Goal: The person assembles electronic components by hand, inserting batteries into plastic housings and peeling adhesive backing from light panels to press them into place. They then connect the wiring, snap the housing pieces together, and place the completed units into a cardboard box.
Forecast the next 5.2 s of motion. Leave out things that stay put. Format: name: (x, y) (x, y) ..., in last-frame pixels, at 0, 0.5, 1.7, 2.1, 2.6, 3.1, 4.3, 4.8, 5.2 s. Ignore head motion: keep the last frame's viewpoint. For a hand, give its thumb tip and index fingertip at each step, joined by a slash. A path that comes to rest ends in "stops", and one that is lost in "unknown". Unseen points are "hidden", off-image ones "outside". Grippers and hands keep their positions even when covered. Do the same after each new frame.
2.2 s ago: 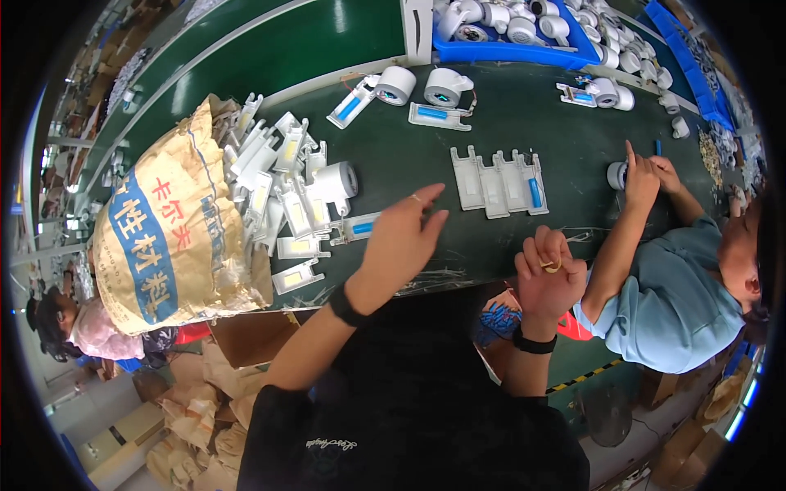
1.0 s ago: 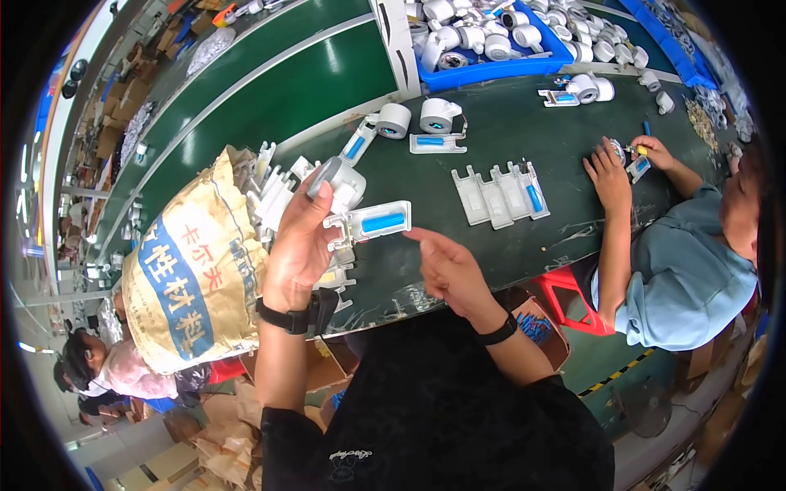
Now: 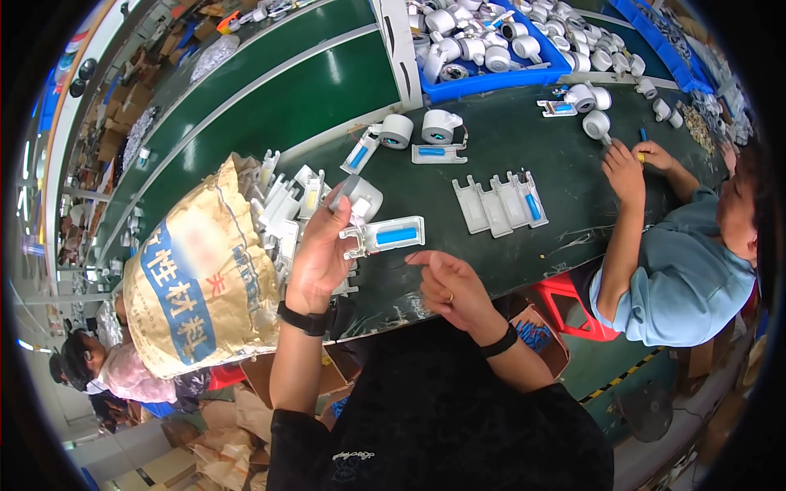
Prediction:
white round lamp head with wired battery housing: (359, 205) (378, 208) (379, 215) (379, 215) (379, 215) (379, 215) (389, 219) stops
left hand: (341, 195)/(356, 184) (372, 205)/(367, 180) (364, 234)/(344, 197) (281, 297)/(266, 274) (243, 438)/(234, 433) (318, 364)/(312, 361) (402, 266)/(397, 247) (403, 262)/(401, 240) (401, 261)/(401, 239)
right hand: (434, 254)/(412, 266) (504, 236)/(487, 274) (472, 258)/(452, 271) (468, 251)/(457, 284) (287, 381)/(298, 381) (295, 339)/(307, 337) (418, 258)/(414, 245) stops

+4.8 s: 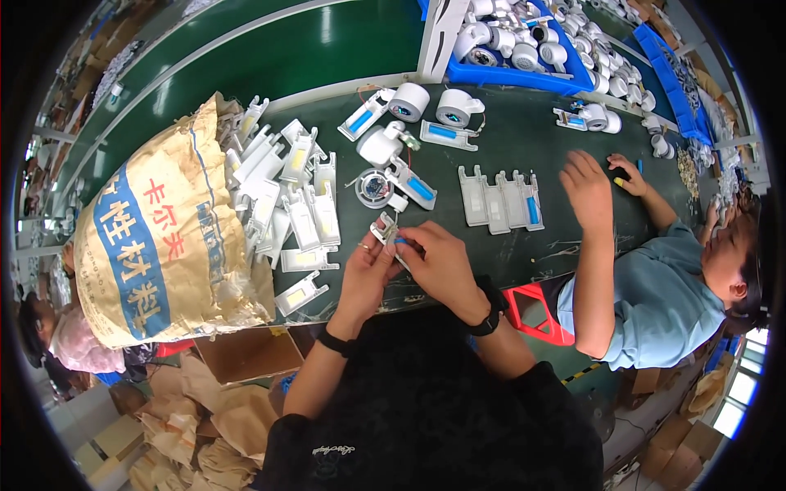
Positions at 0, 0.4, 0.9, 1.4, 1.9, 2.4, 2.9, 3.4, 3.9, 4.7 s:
white round lamp head with wired battery housing: (379, 195) (379, 194) (380, 194) (388, 196) (323, 29) (273, 52) stops
white round lamp head with wired battery housing: (402, 102) (402, 102) (402, 102) (402, 102) (402, 102) (402, 102) (407, 107) (328, 45) (233, 52) (233, 52)
white round lamp head with wired battery housing: (456, 113) (456, 113) (456, 113) (456, 113) (456, 113) (456, 113) (456, 113) (385, 79) (358, 29) (284, 42)
white round lamp head with wired battery housing: (386, 150) (386, 150) (386, 150) (386, 150) (386, 150) (386, 150) (386, 150) (386, 150) (345, 81) (380, 98)
left hand: (390, 244)/(388, 220) (388, 243)/(389, 218) (391, 247)/(390, 221) (365, 226)/(391, 186) (312, 53)/(327, 14) (351, 87)/(357, 49) (365, 165)/(423, 115) (315, 74)/(342, 48) (336, 85)/(346, 60) (343, 116)/(394, 84)
right hand: (403, 246)/(403, 231) (403, 244)/(402, 234) (403, 250)/(404, 238) (419, 242)/(417, 228) (444, 259)/(440, 241) (444, 263)/(441, 248) (469, 161)/(490, 129) (380, 98)/(398, 66) (367, 41)/(387, 21) (369, 152)/(403, 83)

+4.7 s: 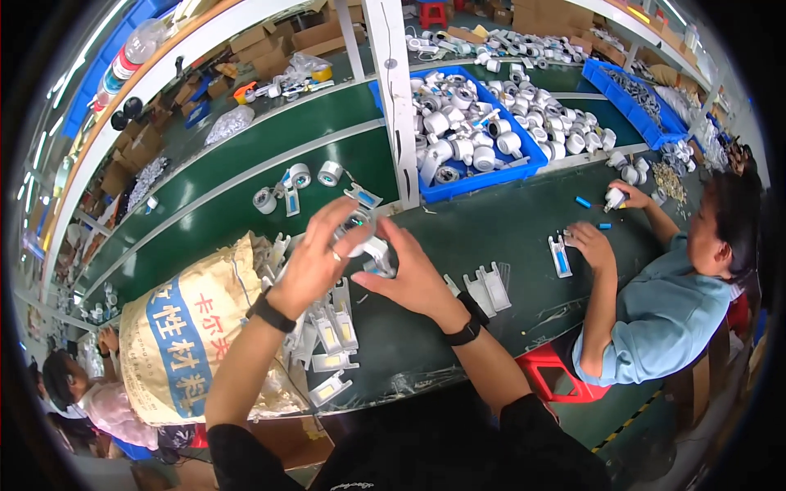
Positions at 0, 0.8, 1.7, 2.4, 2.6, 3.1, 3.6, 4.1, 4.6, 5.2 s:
white round lamp head with wired battery housing: (334, 176) (334, 176) (334, 176) (334, 176) (334, 176) (334, 176) (334, 176) (334, 176) (334, 176) (237, 189)
white round lamp head with wired battery housing: (361, 238) (374, 273) (373, 267) (378, 272) (375, 271) (370, 270) (354, 227) (330, 164) (326, 142) (310, 174)
left hand: (342, 252)/(368, 226) (381, 283)/(373, 264) (385, 278)/(365, 256) (391, 279)/(369, 259) (388, 278)/(367, 260) (384, 273)/(366, 261) (371, 232)/(347, 214) (343, 171)/(324, 153) (338, 145)/(324, 137) (248, 173)/(247, 172)
right hand: (362, 276)/(378, 221) (404, 343)/(396, 298) (443, 343)/(418, 303) (412, 310)/(414, 293) (406, 305)/(408, 287) (407, 299)/(408, 289) (394, 262)/(391, 254) (360, 198)/(357, 194) (353, 165)/(350, 161) (277, 212)/(286, 200)

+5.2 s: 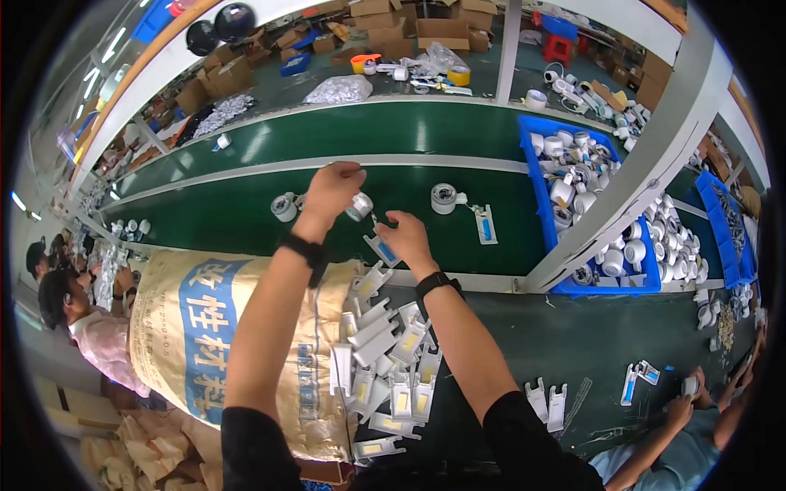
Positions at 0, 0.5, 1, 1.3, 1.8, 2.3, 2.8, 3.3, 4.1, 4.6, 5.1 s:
white round lamp head with wired battery housing: (362, 211) (340, 215) (336, 214) (332, 213) (321, 215) (315, 212) (311, 217) (304, 213) (286, 260) stops
white plastic housing with yellow adhesive strip: (341, 368) (341, 368) (341, 368) (341, 368) (341, 368) (341, 368) (341, 360) (312, 370) (471, 439) (473, 465) (464, 447)
left hand: (364, 173)/(359, 168) (232, 371)/(231, 344) (340, 449)/(331, 430) (335, 414)/(327, 395) (328, 412)/(322, 395) (325, 396)/(312, 378) (356, 377)/(330, 347) (328, 381)/(298, 352) (479, 452)/(454, 431) (468, 455)/(486, 433) (455, 442)/(466, 416)
right hand: (375, 226)/(389, 213) (359, 222)/(367, 219) (360, 219)/(367, 216) (353, 218)/(355, 216) (337, 222)/(339, 221) (337, 217)/(340, 214) (335, 223)/(336, 220) (325, 221)/(327, 219) (490, 431)/(492, 409) (485, 455)/(482, 432) (470, 466)/(469, 462)

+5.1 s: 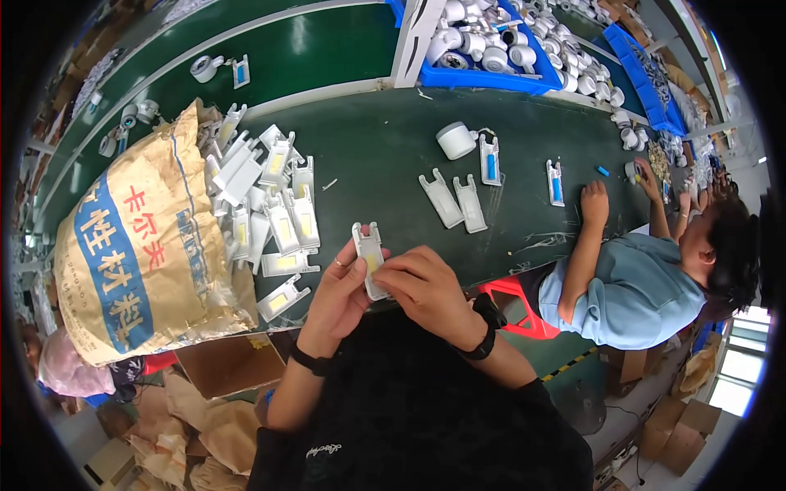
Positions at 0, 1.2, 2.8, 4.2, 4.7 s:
white round lamp head with wired battery housing: (461, 141) (461, 141) (461, 141) (461, 141) (447, 114)
white plastic housing with yellow adhesive strip: (371, 260) (383, 256) (481, 204) (523, 192) (523, 192)
left hand: (360, 258)/(366, 228) (372, 252)/(379, 226) (499, 251)/(481, 205) (396, 247)/(393, 218) (423, 217)/(409, 173)
right hand: (388, 286)/(380, 276) (397, 280)/(391, 272) (525, 277)/(525, 269) (472, 230)/(462, 217) (494, 131)/(498, 106)

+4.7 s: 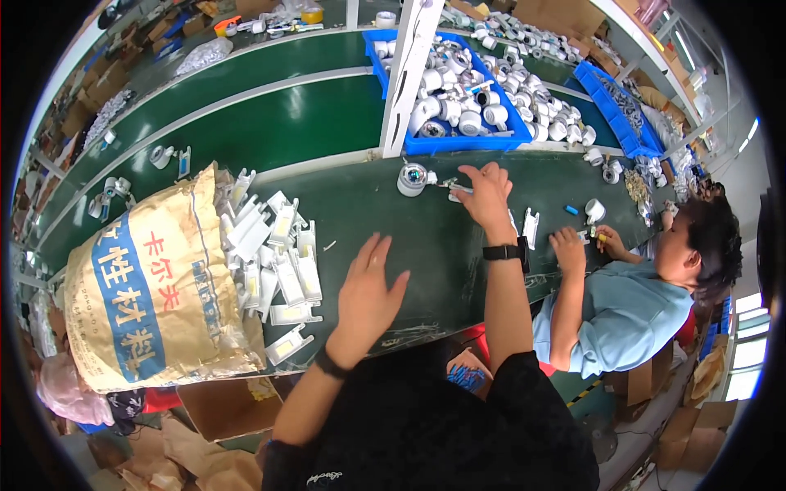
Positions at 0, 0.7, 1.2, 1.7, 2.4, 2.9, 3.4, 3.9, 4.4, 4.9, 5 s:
white round lamp head with wired battery housing: (419, 180) (394, 168) (278, 119) (264, 121) (256, 129) (226, 146) stops
white plastic housing with yellow adhesive strip: (307, 244) (307, 244) (307, 244) (307, 244) (307, 244) (302, 247) (352, 275) (346, 324) stops
left hand: (402, 274)/(387, 237) (392, 186)/(381, 156) (288, 139)/(275, 111) (276, 140)/(262, 121) (266, 146)/(253, 127) (262, 189)/(255, 168) (304, 349)/(295, 326) (337, 321)/(342, 293) (339, 319)/(345, 293) (350, 323)/(347, 292) (348, 323)/(347, 292)
right hand: (462, 190)/(464, 167) (427, 189)/(427, 182) (325, 140)/(325, 139) (300, 133)/(302, 133) (290, 143)/(289, 136) (312, 264)/(318, 252) (365, 242)/(365, 239) (379, 340)/(369, 333) (367, 343)/(358, 338) stops

